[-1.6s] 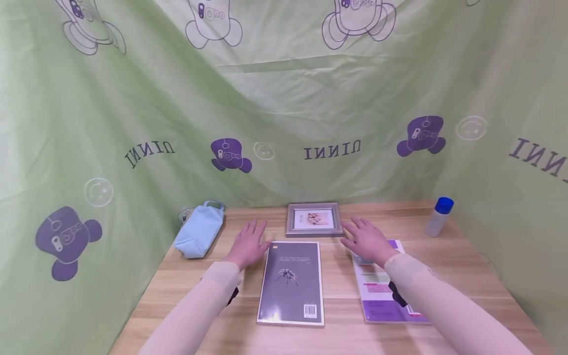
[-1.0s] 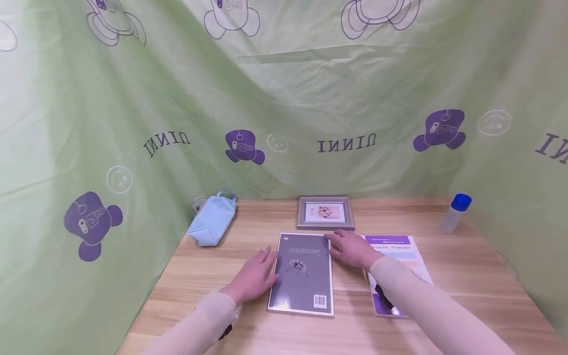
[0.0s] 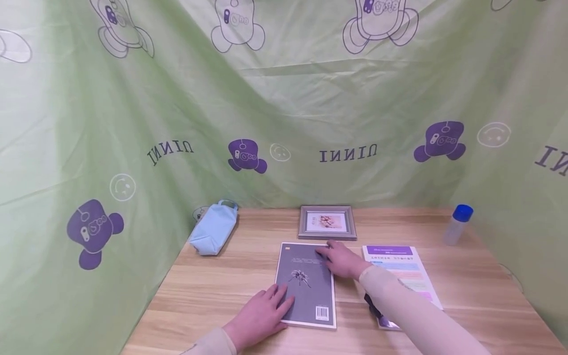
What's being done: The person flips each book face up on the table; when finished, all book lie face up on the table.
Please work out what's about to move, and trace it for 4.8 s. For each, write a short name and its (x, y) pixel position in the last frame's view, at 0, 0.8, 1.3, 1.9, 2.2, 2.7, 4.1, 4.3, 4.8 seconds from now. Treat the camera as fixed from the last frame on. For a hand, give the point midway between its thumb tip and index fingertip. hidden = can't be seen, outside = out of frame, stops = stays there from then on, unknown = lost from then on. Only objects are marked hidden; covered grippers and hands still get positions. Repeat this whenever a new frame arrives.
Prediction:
BK book with gray back cover: (305, 282) (305, 282) (305, 281) (303, 278) (299, 274) (298, 275) (293, 262) (292, 261) (290, 257)
left hand: (291, 314) (292, 311) (294, 306) (284, 304) (278, 298) (273, 299) (260, 281) (258, 279) (256, 276)
right hand: (321, 257) (326, 256) (325, 255) (324, 257) (324, 256) (324, 255) (323, 245) stops

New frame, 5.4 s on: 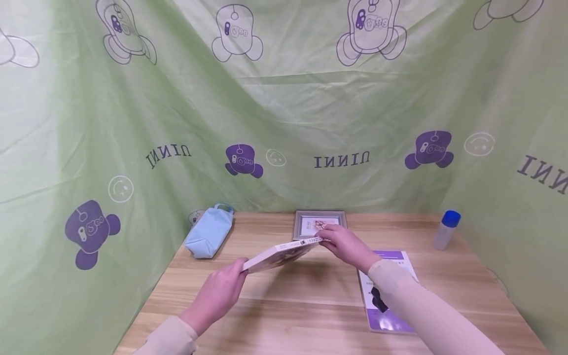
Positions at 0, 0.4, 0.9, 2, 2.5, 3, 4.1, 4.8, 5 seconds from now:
left hand: (247, 270) (245, 266) (242, 263) (242, 253) (243, 252) (244, 251) (244, 255) (243, 255) (243, 250)

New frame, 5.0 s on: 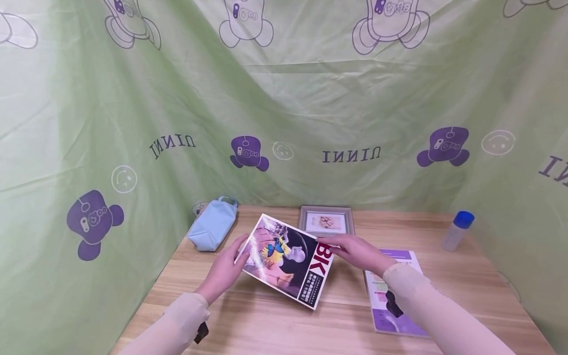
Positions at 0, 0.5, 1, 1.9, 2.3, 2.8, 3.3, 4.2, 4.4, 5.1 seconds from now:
BK book with gray back cover: (288, 260) (289, 264) (289, 267) (286, 274) stops
left hand: (248, 246) (251, 249) (252, 253) (250, 263) (251, 266) (252, 268) (253, 270) (253, 272) (256, 268) (269, 252)
right hand: (324, 246) (323, 250) (320, 255) (314, 267) (314, 269) (314, 268) (315, 268) (315, 268) (314, 268) (303, 296)

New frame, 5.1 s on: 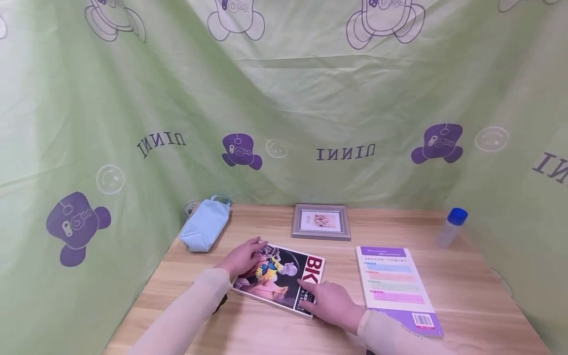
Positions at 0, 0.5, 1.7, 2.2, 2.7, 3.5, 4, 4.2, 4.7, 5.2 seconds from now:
left hand: (263, 252) (263, 253) (252, 265) (249, 268) (247, 272) (245, 279) (244, 285) (244, 285) (245, 289) (247, 293)
right hand: (298, 296) (298, 296) (303, 287) (305, 281) (304, 278) (304, 273) (304, 269) (303, 266) (303, 260) (303, 256)

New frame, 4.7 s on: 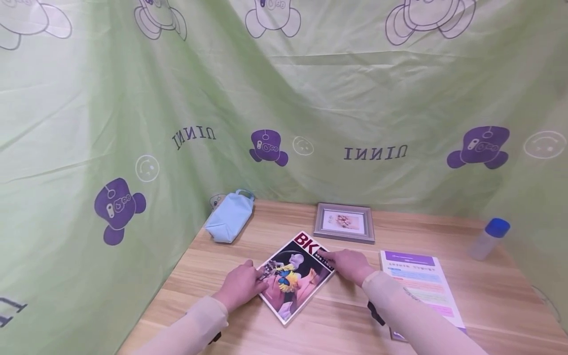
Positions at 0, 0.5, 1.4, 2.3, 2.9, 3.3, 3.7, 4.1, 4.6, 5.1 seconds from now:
left hand: (266, 282) (268, 287) (271, 302) (273, 311) (275, 310) (288, 289) (325, 282) (370, 288) (402, 306) (420, 330)
right hand: (324, 259) (325, 255) (318, 248) (317, 247) (318, 249) (339, 249) (385, 249) (424, 261) (437, 265) (433, 265)

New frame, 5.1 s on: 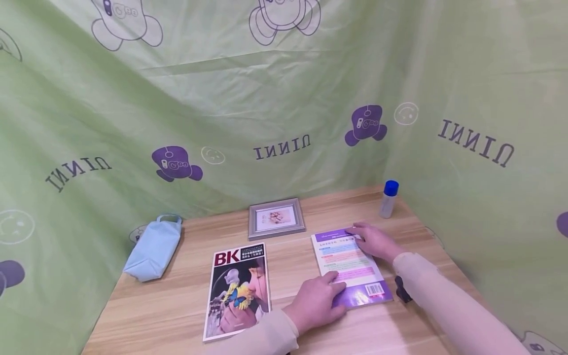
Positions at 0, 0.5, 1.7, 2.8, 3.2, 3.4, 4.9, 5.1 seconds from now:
purple and white book: (350, 266) (350, 266) (350, 266) (349, 265) (348, 266) (348, 265) (337, 255) (336, 253)
left hand: (347, 298) (349, 301) (347, 293) (347, 295) (343, 295) (342, 295) (323, 282) (317, 278)

